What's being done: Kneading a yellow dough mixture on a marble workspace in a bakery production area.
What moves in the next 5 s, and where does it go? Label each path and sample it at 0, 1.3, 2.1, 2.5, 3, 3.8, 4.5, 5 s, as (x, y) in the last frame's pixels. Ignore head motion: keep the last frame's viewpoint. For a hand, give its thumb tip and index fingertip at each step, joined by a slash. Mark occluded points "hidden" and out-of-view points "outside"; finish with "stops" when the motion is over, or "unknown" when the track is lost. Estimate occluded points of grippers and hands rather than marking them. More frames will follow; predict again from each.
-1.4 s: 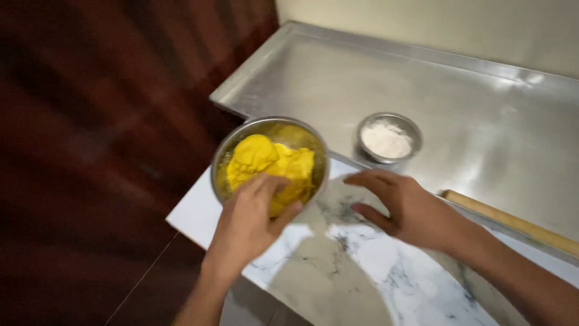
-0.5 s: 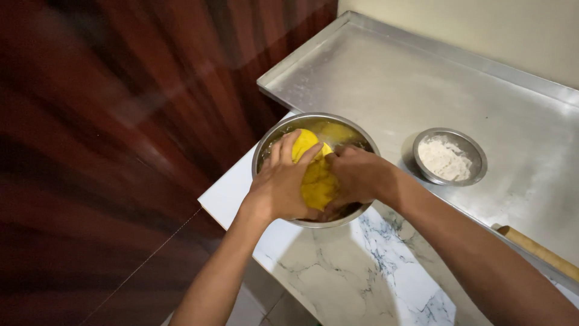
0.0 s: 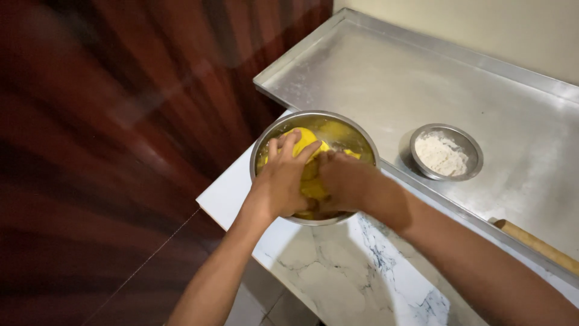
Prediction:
lump of yellow dough: (315, 181) (329, 182) stops
left hand: (306, 202)/(319, 144) (315, 213)/(301, 150) (381, 172)/(374, 145) (402, 150)/(397, 139) (424, 132)/(420, 133) (479, 115)/(466, 87) (482, 117)/(488, 89) (446, 107)/(470, 93)
right hand: (315, 205)/(328, 168) (377, 131)/(373, 129) (424, 153)/(416, 142) (429, 146)/(422, 134) (435, 137)/(432, 125) (488, 117)/(465, 101) (469, 126)/(475, 104) (464, 124)/(469, 74)

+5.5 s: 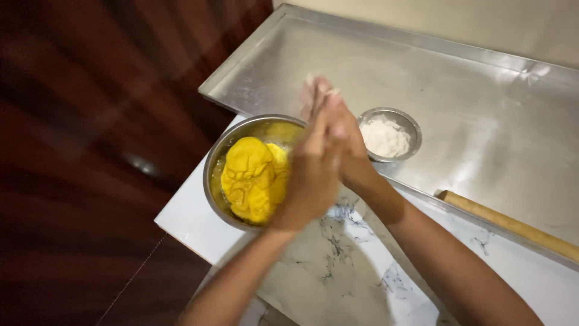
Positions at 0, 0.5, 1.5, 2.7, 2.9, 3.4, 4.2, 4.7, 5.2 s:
lump of yellow dough: (273, 179) (271, 184) (272, 182) (280, 187) (283, 184) (290, 172) (289, 189) (288, 193) (290, 177)
left hand: (338, 127)/(333, 91) (272, 206)/(261, 162) (262, 191)/(261, 149) (273, 200)/(267, 153) (273, 202)/(269, 153) (273, 203)/(272, 156) (266, 195)/(271, 155) (262, 188)/(271, 155) (276, 196)/(272, 151)
right hand: (333, 113)/(333, 73) (295, 210)/(282, 171) (285, 192)/(286, 165) (301, 199)/(293, 173) (308, 190)/(289, 170) (295, 174)/(295, 165) (318, 191)/(321, 184) (303, 177)/(291, 173) (304, 178)/(293, 162)

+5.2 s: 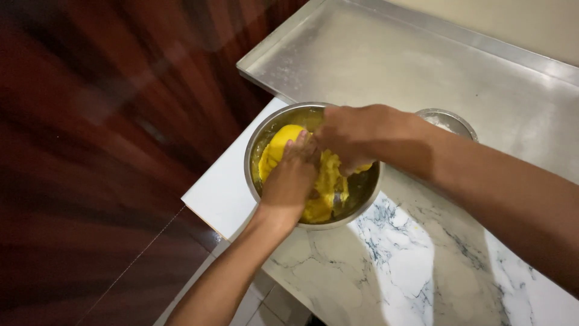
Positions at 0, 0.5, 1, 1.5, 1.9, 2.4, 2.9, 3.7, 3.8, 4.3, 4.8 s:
lump of yellow dough: (338, 168) (356, 140) (368, 55) (322, 136) (316, 148) (333, 145) (440, 158) (477, 281) (489, 278) stops
left hand: (314, 186)/(318, 140) (311, 181)/(319, 144) (316, 187)/(314, 131) (257, 149)/(261, 128) (257, 145)/(259, 132) (255, 147)/(259, 133) (255, 148)/(261, 133) (260, 145)/(265, 134) (261, 144)/(265, 133) (266, 143)/(269, 134) (374, 179)/(376, 167)
right hand: (351, 171)/(340, 154) (356, 145)/(354, 126) (370, 68)/(366, 44) (311, 142)/(314, 111) (300, 165)/(313, 124) (326, 147)/(328, 132) (455, 147)/(451, 137) outside/(490, 266) (525, 320)/(532, 268) (546, 301)/(556, 284) (536, 304)/(539, 254)

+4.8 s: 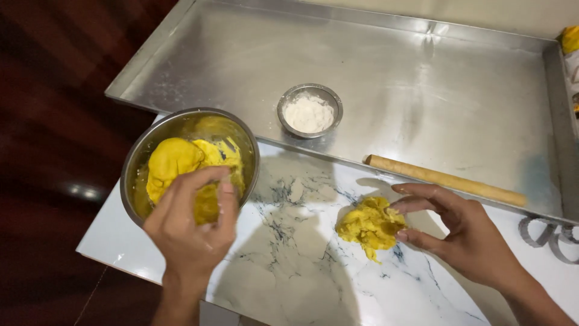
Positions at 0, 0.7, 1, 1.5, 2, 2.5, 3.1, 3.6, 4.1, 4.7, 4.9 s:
left hand: (221, 178)/(216, 167) (286, 192)/(283, 177) (308, 199)/(309, 186) (341, 205)/(342, 191) (344, 185)/(343, 166) (333, 183)/(332, 166) (336, 182)/(335, 165) (334, 181)/(335, 165) (350, 191)/(341, 175) (350, 185)/(346, 178) (348, 185)/(344, 178)
right hand: (400, 237)/(395, 193) (392, 253)/(384, 210) (406, 250)/(410, 197) (401, 241)/(397, 214) (403, 228)/(394, 220) (401, 237)/(392, 223) (393, 262)/(369, 236) (398, 260)/(392, 224) (408, 236)/(403, 230) (411, 226)/(403, 220) (405, 234)/(403, 228)

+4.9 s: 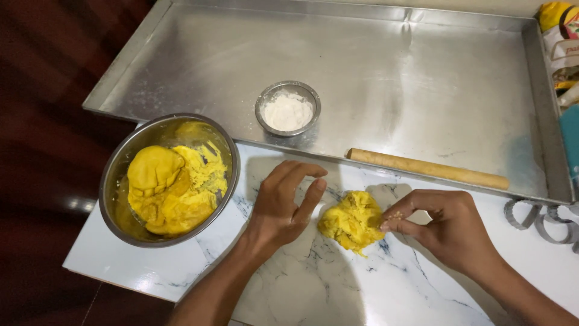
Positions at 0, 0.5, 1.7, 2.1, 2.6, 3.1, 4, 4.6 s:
lump of yellow dough: (353, 221) (353, 221) (353, 221) (353, 221) (353, 221) (356, 225) (362, 232) (358, 241)
left hand: (323, 181)/(321, 174) (296, 139)/(297, 123) (289, 109)/(294, 98) (354, 208)/(356, 201) (345, 198)/(346, 195) (337, 212)/(341, 200) (358, 264)/(345, 217) (352, 266)/(334, 207)
right hand: (387, 227)/(385, 220) (391, 223)/(403, 227) (382, 235)/(377, 211) (389, 229)/(388, 202) (379, 235)/(378, 204) (368, 256)/(348, 221) (364, 264)/(372, 191) (361, 285)/(359, 208)

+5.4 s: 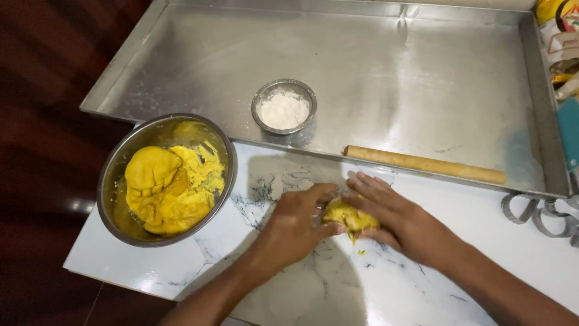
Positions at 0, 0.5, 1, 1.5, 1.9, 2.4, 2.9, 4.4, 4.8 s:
lump of yellow dough: (349, 217) (334, 222) (364, 220) (354, 215) (375, 224) (344, 220) hidden (343, 229) (376, 218)
left hand: (342, 224)/(336, 185) (296, 178)/(295, 161) (291, 177)/(292, 160) (297, 177)/(295, 163) (298, 179)/(296, 164) (303, 177)/(300, 161) (393, 266)/(404, 215) (274, 167)/(297, 153) (255, 159)/(269, 151)
right hand: (358, 238)/(342, 195) (330, 235)/(323, 207) (365, 245)/(351, 225) (344, 218)/(339, 207) (372, 247)/(367, 234) (327, 233)/(325, 181) (465, 143)/(441, 145) (323, 242)/(303, 210) (372, 236)/(370, 215)

